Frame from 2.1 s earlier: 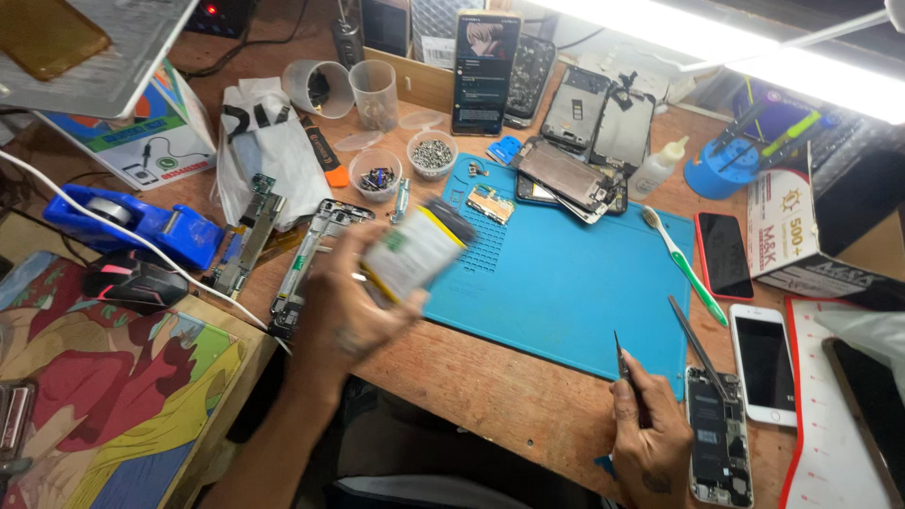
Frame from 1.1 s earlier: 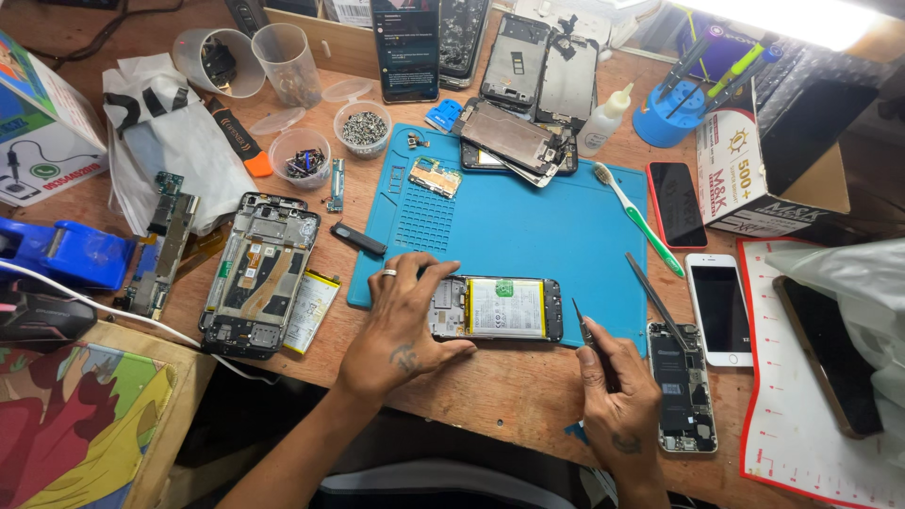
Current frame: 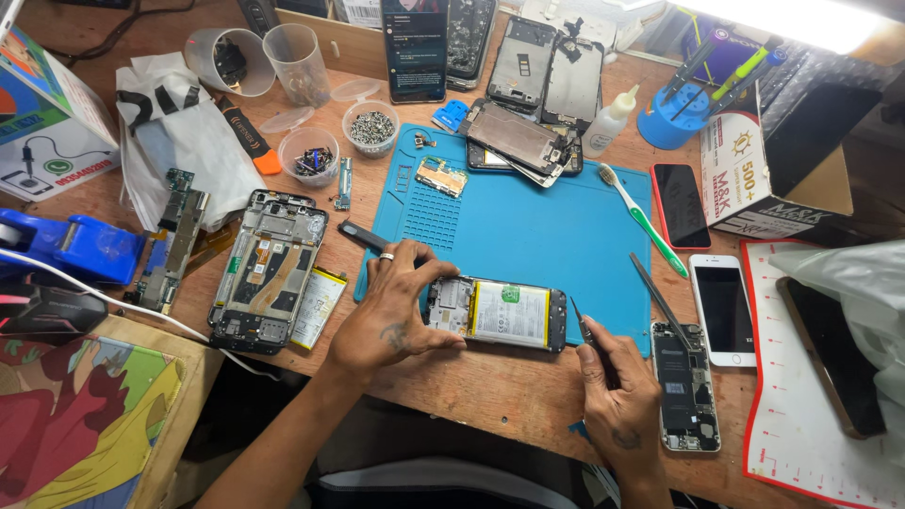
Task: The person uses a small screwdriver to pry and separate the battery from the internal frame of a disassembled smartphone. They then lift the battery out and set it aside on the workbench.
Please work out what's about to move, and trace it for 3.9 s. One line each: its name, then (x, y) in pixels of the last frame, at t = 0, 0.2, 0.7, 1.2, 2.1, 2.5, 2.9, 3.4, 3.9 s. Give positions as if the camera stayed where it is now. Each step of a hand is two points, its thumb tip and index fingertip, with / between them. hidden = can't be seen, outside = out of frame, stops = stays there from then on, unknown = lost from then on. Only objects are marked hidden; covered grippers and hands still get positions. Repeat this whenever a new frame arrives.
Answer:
opened smartphone with yellow-edged battery: (496, 312) (495, 321) (496, 325) (507, 331) (616, 309) (601, 309) (552, 292) (524, 304) (524, 302)
small screwdriver with red cap: (593, 341) (592, 345) (593, 340) (605, 333) (646, 351) (649, 347) (592, 371) (633, 304) (652, 299)
left hand: (466, 361)/(454, 277) (467, 370)/(453, 284) (462, 373)/(449, 282) (493, 377)/(467, 288) (583, 315)/(581, 280) (574, 318)/(568, 281) (573, 321)/(572, 304) (536, 294)/(528, 279) (528, 365)/(505, 269)
right hand: (581, 350)/(585, 323) (582, 352)/(584, 324) (585, 350)/(588, 328) (595, 342)/(595, 319) (626, 351)/(618, 346) (633, 341)/(626, 340) (560, 377)/(555, 335) (640, 326)/(649, 303) (635, 328)/(639, 285)

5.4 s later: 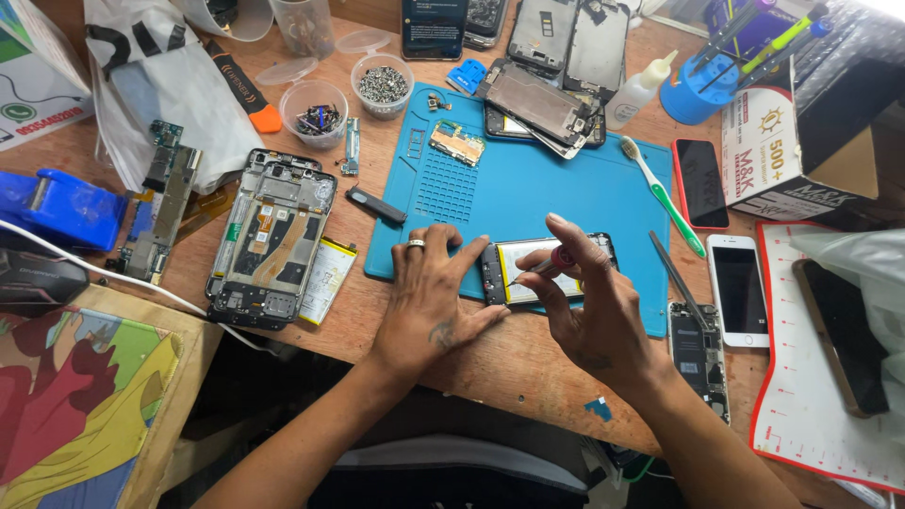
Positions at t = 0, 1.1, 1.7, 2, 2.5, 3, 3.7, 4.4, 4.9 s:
small screwdriver with red cap: (542, 269) (532, 279) (527, 272) (527, 289) (528, 290) (529, 281) (526, 279) (524, 275) (524, 271)
right hand: (525, 281)/(553, 220) (515, 292)/(540, 243) (522, 279)/(537, 229) (522, 289)/(514, 269) (505, 296)/(514, 270) (513, 289)/(521, 258) (515, 281)/(522, 249) (521, 281)/(527, 235) (524, 275)/(529, 232)

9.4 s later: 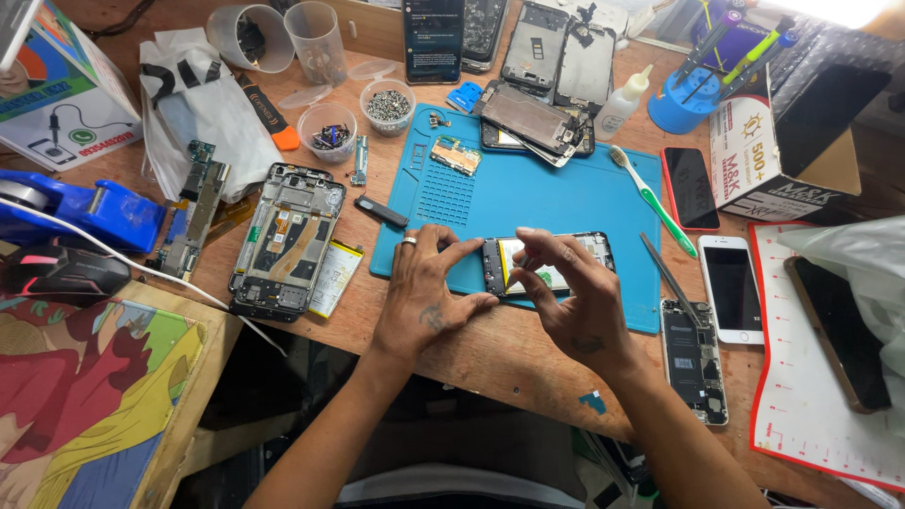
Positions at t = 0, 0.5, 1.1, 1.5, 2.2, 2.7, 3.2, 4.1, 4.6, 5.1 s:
small screwdriver with red cap: (520, 266) (518, 271) (522, 266) (520, 265) (521, 270) (518, 272) (519, 272) (528, 266) (530, 263) (544, 257)
flat black rectangular strip: (380, 212) (380, 212) (380, 212) (377, 218) (379, 202) (382, 176) (387, 171) (378, 168) stops
small narrow circuit board: (359, 161) (359, 161) (359, 161) (359, 161) (373, 154) (361, 134) (367, 141) stops
left hand: (496, 311)/(479, 244) (493, 311)/(478, 245) (469, 284)/(468, 261) (397, 234)/(388, 212) (376, 227)/(373, 213) (368, 196)/(361, 188) (394, 207)/(391, 183) (493, 310)/(490, 283) (493, 297)/(489, 290) (398, 135)/(396, 132)
right hand: (514, 275)/(519, 230) (512, 281)/(518, 238) (512, 277)/(524, 224) (508, 275)/(518, 229) (508, 278)/(519, 236) (507, 279)/(518, 237) (503, 282)/(516, 238) (516, 274)/(531, 226) (519, 274)/(540, 227) (532, 267)/(551, 222)

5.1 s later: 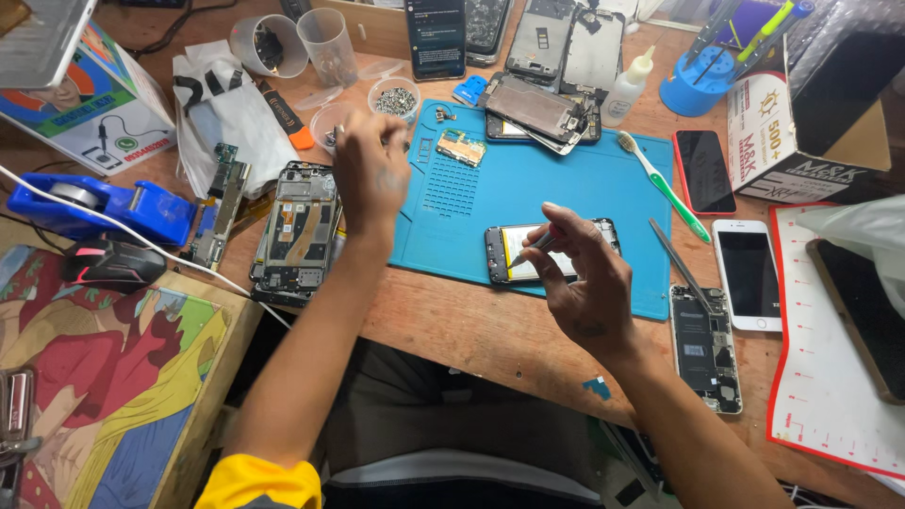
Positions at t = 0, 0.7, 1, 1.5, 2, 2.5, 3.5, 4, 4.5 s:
small screwdriver with red cap: (537, 245) (547, 237) (553, 233) (521, 251) (515, 251) (501, 251) (505, 252) (504, 253) (514, 247)
left hand: (402, 133)/(400, 130) (402, 130)/(409, 118) (509, 277)/(489, 207) (511, 309)/(501, 226) (515, 318)/(500, 228) (513, 311)/(501, 230) stops
right hand: (528, 255)/(542, 209) (541, 244)/(562, 199) (551, 237)/(578, 192) (514, 261)/(525, 215) (498, 260)/(514, 214) (493, 267)/(498, 221) (509, 253)/(508, 214) (492, 270)/(502, 222) (507, 251)/(520, 202)

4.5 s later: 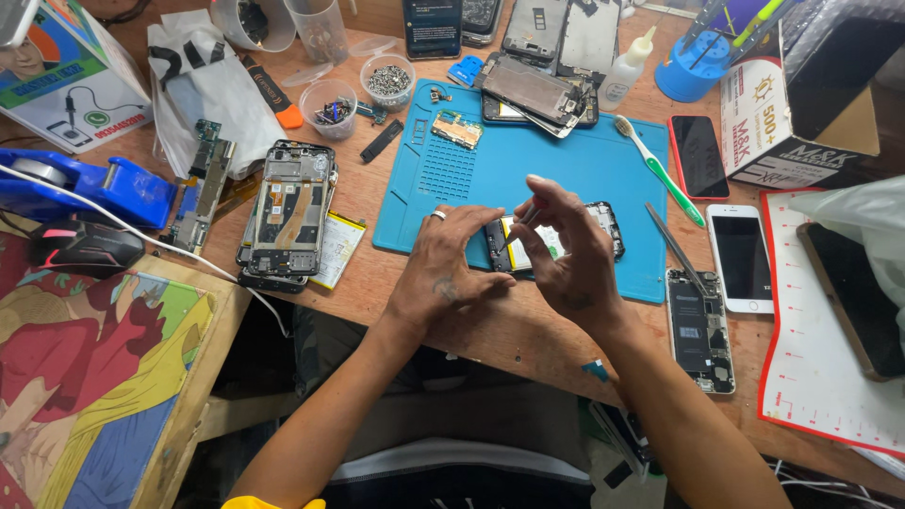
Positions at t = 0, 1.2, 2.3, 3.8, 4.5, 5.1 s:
small screwdriver with red cap: (520, 225) (551, 211) (521, 239) (518, 239) (523, 239) (550, 220)
left hand: (519, 291)/(502, 210) (381, 58)/(386, 43) (480, 227)/(498, 215) (475, 226)/(497, 216) (476, 226)/(498, 217) (512, 258)/(509, 245)
right hand: (512, 230)/(527, 178) (541, 221)/(570, 170) (505, 248)/(516, 201) (511, 245)/(518, 201) (515, 239)/(521, 196) (552, 221)/(578, 177)

